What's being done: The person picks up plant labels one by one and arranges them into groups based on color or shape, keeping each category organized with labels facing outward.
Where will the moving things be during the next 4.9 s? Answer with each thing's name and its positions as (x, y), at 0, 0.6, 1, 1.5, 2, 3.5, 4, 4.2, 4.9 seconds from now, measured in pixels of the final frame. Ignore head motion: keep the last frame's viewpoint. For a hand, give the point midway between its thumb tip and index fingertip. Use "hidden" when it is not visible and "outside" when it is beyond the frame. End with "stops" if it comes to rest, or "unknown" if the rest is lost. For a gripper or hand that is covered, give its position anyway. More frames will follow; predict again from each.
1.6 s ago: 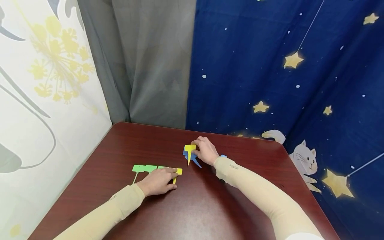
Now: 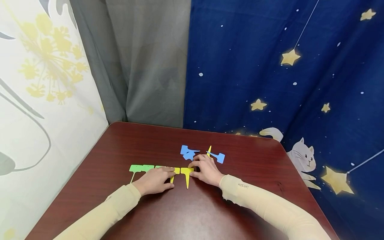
left hand: (171, 180) (171, 180) (171, 179) (174, 177) (181, 180) (186, 180) stops
right hand: (185, 171) (185, 172) (185, 173) (185, 168) (202, 158) (204, 150) (204, 146) stops

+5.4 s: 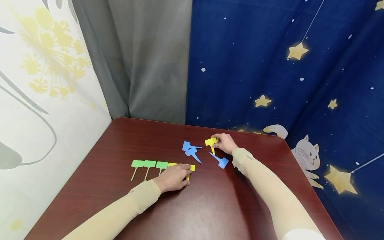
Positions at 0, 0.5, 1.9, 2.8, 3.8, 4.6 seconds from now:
yellow T-shaped plant label: (211, 143) (211, 141) (203, 164) (202, 171) stops
left hand: (187, 177) (187, 177) (187, 175) (187, 176) (188, 174) (200, 177)
right hand: (208, 142) (209, 138) (201, 163) (201, 169) (205, 161) (218, 161)

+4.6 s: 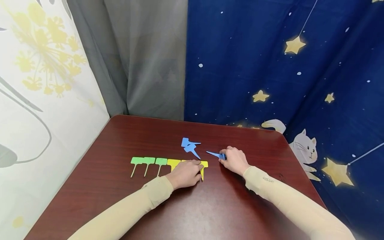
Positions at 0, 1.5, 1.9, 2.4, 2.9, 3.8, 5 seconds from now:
blue T-shaped plant label: (220, 156) (220, 151) (220, 151) (220, 151) (221, 152) (218, 161) (215, 168)
right hand: (216, 157) (217, 153) (217, 152) (218, 149) (220, 150) (217, 159) (214, 165)

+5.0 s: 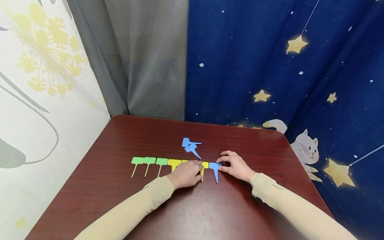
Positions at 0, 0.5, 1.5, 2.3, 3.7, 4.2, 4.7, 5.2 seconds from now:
blue T-shaped plant label: (191, 149) (191, 149) (192, 148) (192, 146) (203, 146) (217, 154) (226, 162) (229, 168)
left hand: (199, 174) (190, 170) (186, 172) (185, 175) (190, 169) (203, 170) (211, 173) (214, 175)
right hand: (215, 166) (206, 154) (189, 148) (188, 147) (202, 143) (215, 152) (224, 160) (228, 166)

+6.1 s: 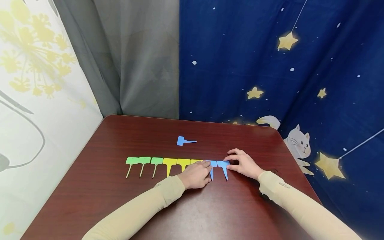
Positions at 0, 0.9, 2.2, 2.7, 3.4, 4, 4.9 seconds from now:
blue T-shaped plant label: (183, 141) (183, 141) (189, 137) (188, 138) (189, 137) (205, 138) (229, 147)
left hand: (209, 174) (196, 170) (192, 171) (190, 170) (191, 170) (200, 172) (206, 171)
right hand: (223, 165) (195, 138) (186, 138) (185, 138) (187, 135) (203, 135) (228, 145)

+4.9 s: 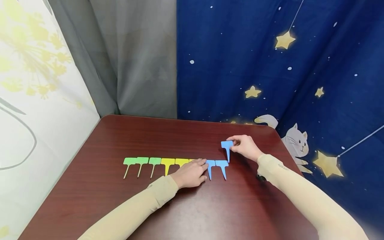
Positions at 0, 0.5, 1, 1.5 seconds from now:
blue T-shaped plant label: (227, 147) (234, 157) (235, 163) (235, 165)
right hand: (226, 145) (233, 155) (233, 161) (233, 164)

